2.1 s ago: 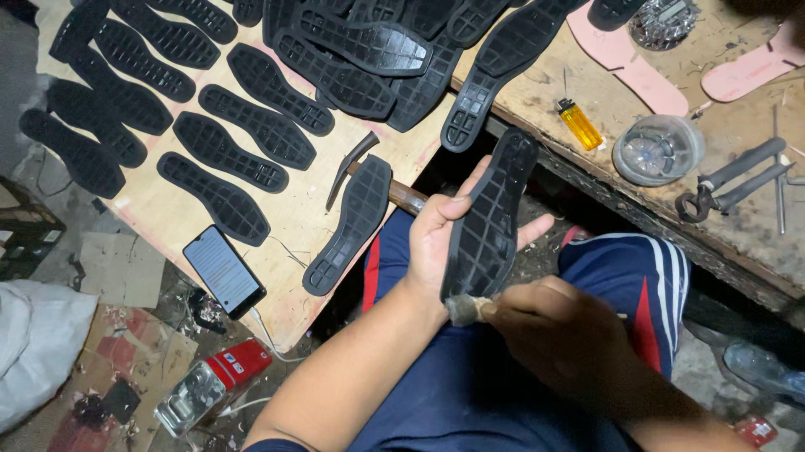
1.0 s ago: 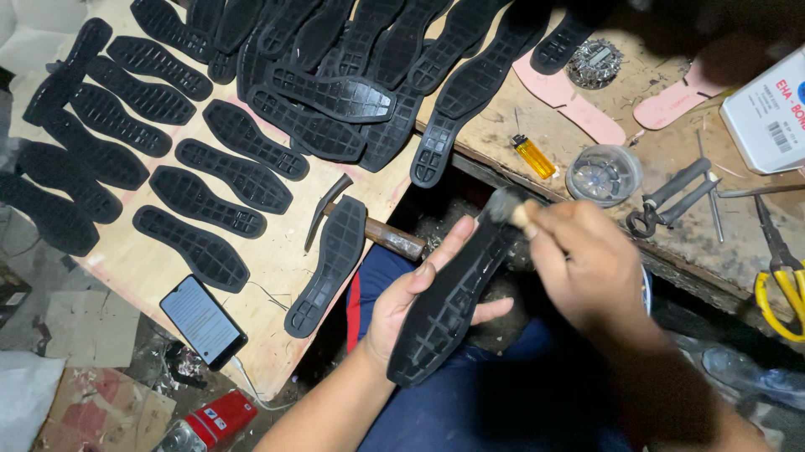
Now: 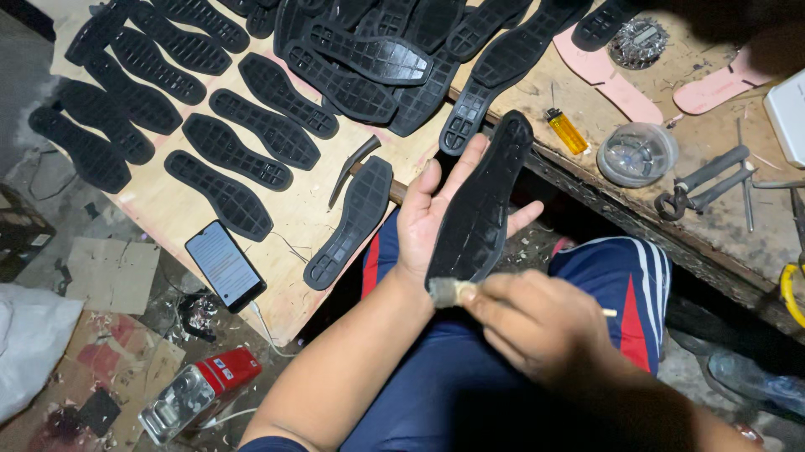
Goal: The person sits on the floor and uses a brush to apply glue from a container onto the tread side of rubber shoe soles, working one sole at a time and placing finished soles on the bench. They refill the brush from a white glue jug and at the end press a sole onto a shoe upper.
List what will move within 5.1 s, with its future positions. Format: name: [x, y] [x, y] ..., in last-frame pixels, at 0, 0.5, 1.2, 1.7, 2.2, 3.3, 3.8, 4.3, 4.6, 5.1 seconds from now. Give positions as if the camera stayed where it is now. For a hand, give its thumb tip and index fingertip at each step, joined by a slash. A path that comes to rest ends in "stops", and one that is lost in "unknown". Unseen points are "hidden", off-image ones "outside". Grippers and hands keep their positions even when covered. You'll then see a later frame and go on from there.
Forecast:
black rubber sole: [482, 203] [454, 206] [459, 202] [472, 229] [462, 257] [455, 275] [469, 276] [464, 259] [467, 262] [465, 233]
wooden-handled glue brush: [468, 294] [489, 285] [527, 240] [506, 257] [499, 275] [594, 196] [567, 190] [528, 216] [537, 193] [446, 291]
left hand: [432, 161]/[488, 132] [393, 160]/[445, 140] [418, 184]/[459, 125] [423, 217]/[482, 155] [430, 226]/[497, 173] [427, 254]/[501, 201] [451, 261]/[507, 203] [426, 209]/[495, 181] [419, 188]/[503, 176] [406, 170]/[478, 155]
right hand: [485, 316]/[473, 295] [495, 324]/[491, 309] [528, 269]/[525, 245] [527, 282]/[514, 259] [517, 294]/[507, 274] [599, 220]/[597, 195] [572, 215]/[570, 187] [535, 247]/[531, 227] [526, 232]/[514, 208] [467, 292]/[445, 278]

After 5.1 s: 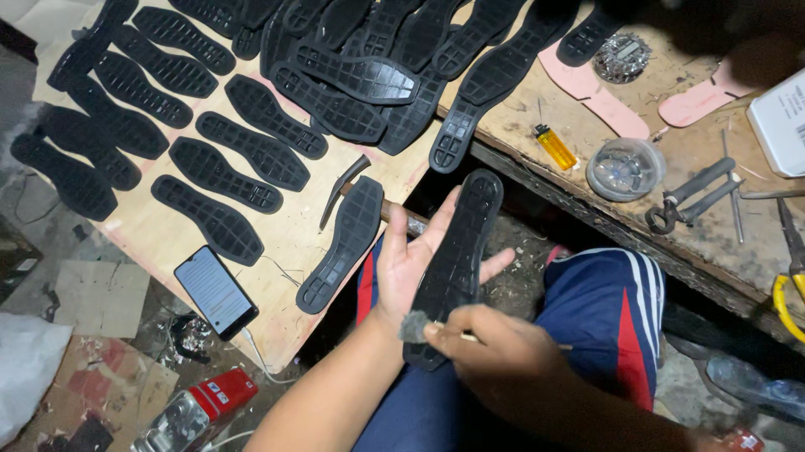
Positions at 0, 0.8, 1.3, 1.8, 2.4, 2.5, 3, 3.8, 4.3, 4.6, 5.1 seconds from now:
black rubber sole: [455, 267] [448, 225] [425, 208] [433, 230] [444, 275] [442, 281] [445, 259] [330, 218] [272, 210] [129, 229] [113, 228]
wooden-handled glue brush: [438, 331] [448, 291] [441, 313] [491, 262] [512, 245] [560, 203] [487, 252] [593, 274] [580, 272] [567, 272] [549, 270]
left hand: [393, 205]/[466, 188] [376, 195]/[445, 174] [343, 181]/[427, 155] [349, 198]/[443, 181] [394, 242]/[475, 236] [385, 246]/[476, 241] [372, 220]/[449, 203] [279, 205]/[286, 184] [218, 204]/[214, 186] [83, 218]/[72, 190] [66, 216]/[51, 198]
right hand: [459, 332]/[436, 319] [463, 322]/[445, 301] [460, 334]/[445, 323] [495, 295]/[482, 276] [525, 264]/[516, 241] [566, 217]/[563, 196] [484, 292]/[465, 270] [605, 286]/[590, 283] [593, 282]/[571, 266] [575, 278]/[550, 267] [555, 276]/[541, 257]

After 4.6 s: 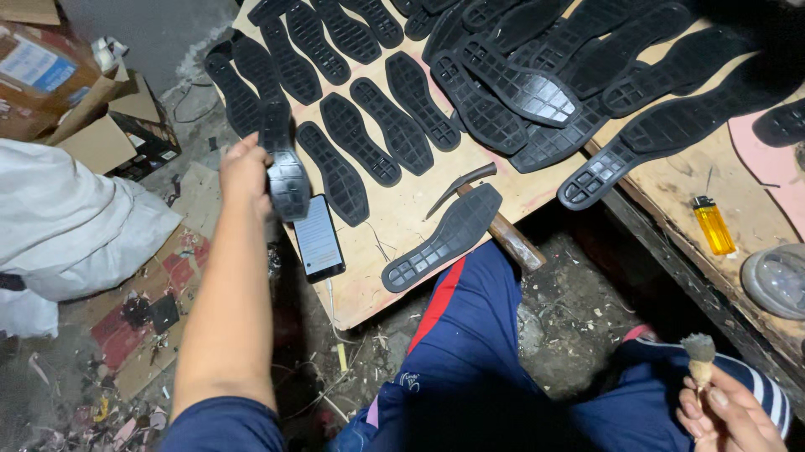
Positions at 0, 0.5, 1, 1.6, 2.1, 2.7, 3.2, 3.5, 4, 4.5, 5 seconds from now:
black rubber sole: [444, 237] [444, 237] [444, 237] [406, 269] [458, 341] [536, 358] [544, 352] [518, 346] [522, 349] [516, 340] [526, 326]
wooden-handled glue brush: [701, 369] [674, 357] [728, 364] outside outside [719, 320] [744, 308] [699, 332] [741, 311] outside outside
left hand: [271, 144]/[270, 117] [255, 136]/[248, 118] [408, 258]/[400, 232] [473, 300]/[419, 237] [505, 300]/[546, 293] [631, 347]/[665, 286] [623, 359]/[654, 287] [592, 330]/[640, 278] [599, 340]/[651, 293] [584, 326]/[638, 303] [590, 313]/[654, 281]
right hand: [711, 380]/[678, 354] [681, 367]/[667, 339] [733, 377]/[729, 362] outside outside [713, 350]/[721, 317] [743, 332]/[753, 302] [723, 351]/[717, 323] [755, 344]/[757, 319] outside outside

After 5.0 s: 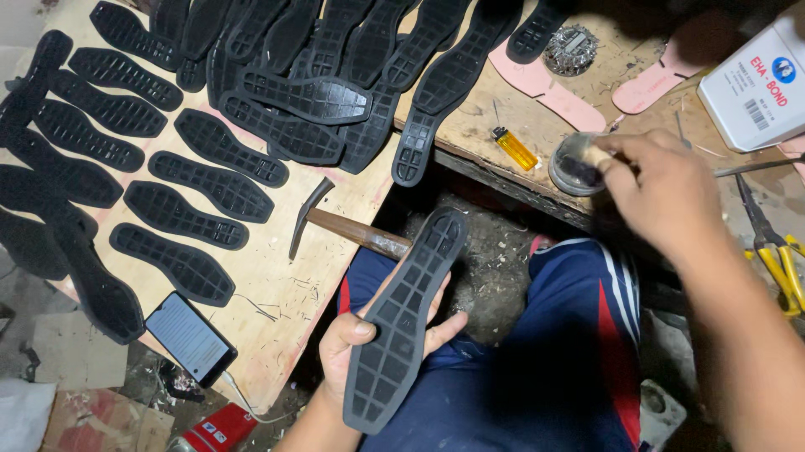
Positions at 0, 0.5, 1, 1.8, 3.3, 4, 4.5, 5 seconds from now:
black rubber sole: [402, 320] [413, 328] [408, 308] [401, 307] [411, 254] [432, 270] [430, 270] [418, 300]
wooden-handled glue brush: [596, 157] [507, 250] [453, 322] [602, 160] [460, 301] [425, 326] [417, 339] [481, 238]
left hand: [364, 328]/[426, 255] [375, 345]/[438, 256] [368, 318]/[425, 243] [368, 314]/[412, 239] [370, 273]/[413, 197] [407, 264]/[439, 221] [369, 249]/[436, 219] [332, 283]/[429, 226]
right hand: [603, 167]/[599, 147] [522, 273]/[509, 244] [468, 328]/[448, 308] [603, 177]/[592, 161] [468, 324]/[457, 299] [441, 347]/[425, 331] [437, 343]/[418, 325] [490, 257]/[488, 228]

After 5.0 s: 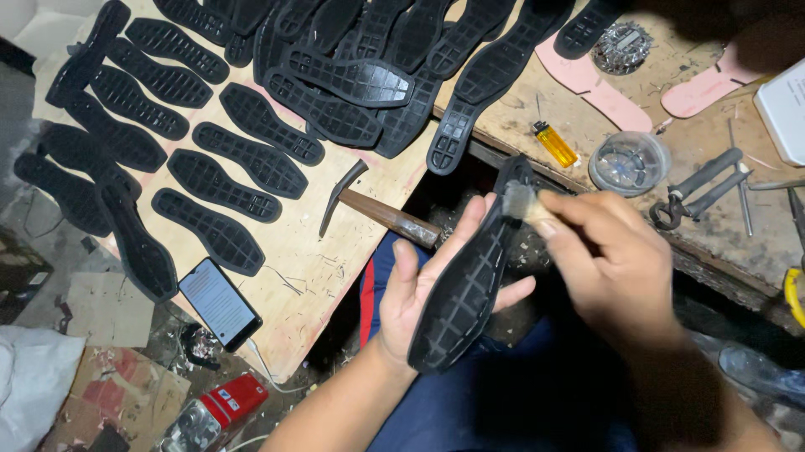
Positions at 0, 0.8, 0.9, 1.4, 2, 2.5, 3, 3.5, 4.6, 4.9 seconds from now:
black rubber sole: [468, 269] [468, 284] [471, 281] [470, 274] [453, 233] [418, 214] [451, 245] [458, 262] [429, 291] [457, 235]
wooden-handled glue brush: [537, 213] [516, 237] [478, 273] [514, 227] [436, 313] [470, 306] [485, 235] [482, 267] [671, 139] [655, 141]
left hand: [392, 239]/[484, 198] [411, 240]/[485, 215] [412, 240]/[482, 214] [408, 229]/[485, 209] [388, 195]/[455, 172] [354, 184]/[418, 152] [380, 206]/[456, 181] [417, 219]/[476, 198] [387, 286]/[462, 222] [458, 301]/[406, 196]
right hand: [544, 233]/[545, 203] [523, 269]/[512, 233] [501, 286]/[484, 250] [513, 261]/[496, 229] [470, 336]/[438, 313] [492, 331]/[470, 305] [484, 281]/[466, 253] [511, 269]/[492, 240] [681, 144]/[675, 134] [665, 151]/[648, 147]

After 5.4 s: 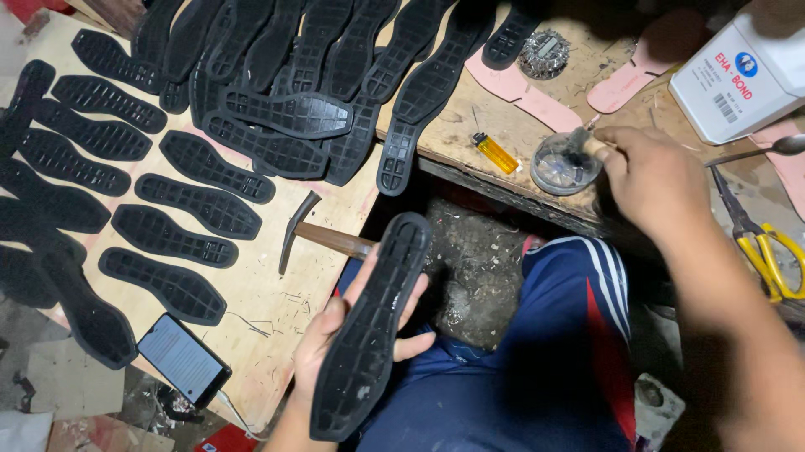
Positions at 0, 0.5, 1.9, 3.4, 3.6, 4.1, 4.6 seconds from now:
black rubber sole: [371, 326] [414, 331] [398, 330] [392, 311] [398, 315] [394, 291] [406, 278]
wooden-handled glue brush: [596, 149] [461, 272] [474, 260] [581, 151] [566, 150] [588, 153] [452, 299]
left hand: [335, 298]/[385, 247] [391, 324]/[427, 251] [365, 320]/[424, 256] [351, 323]/[407, 248] [359, 321]/[415, 251] [354, 298]/[405, 230] [365, 291]/[411, 221]
right hand: [595, 154]/[594, 137] [471, 291]/[463, 259] [493, 271]/[484, 245] [589, 154]/[583, 144] [578, 156]/[569, 147] [587, 155]/[589, 145] [464, 313]/[452, 287]

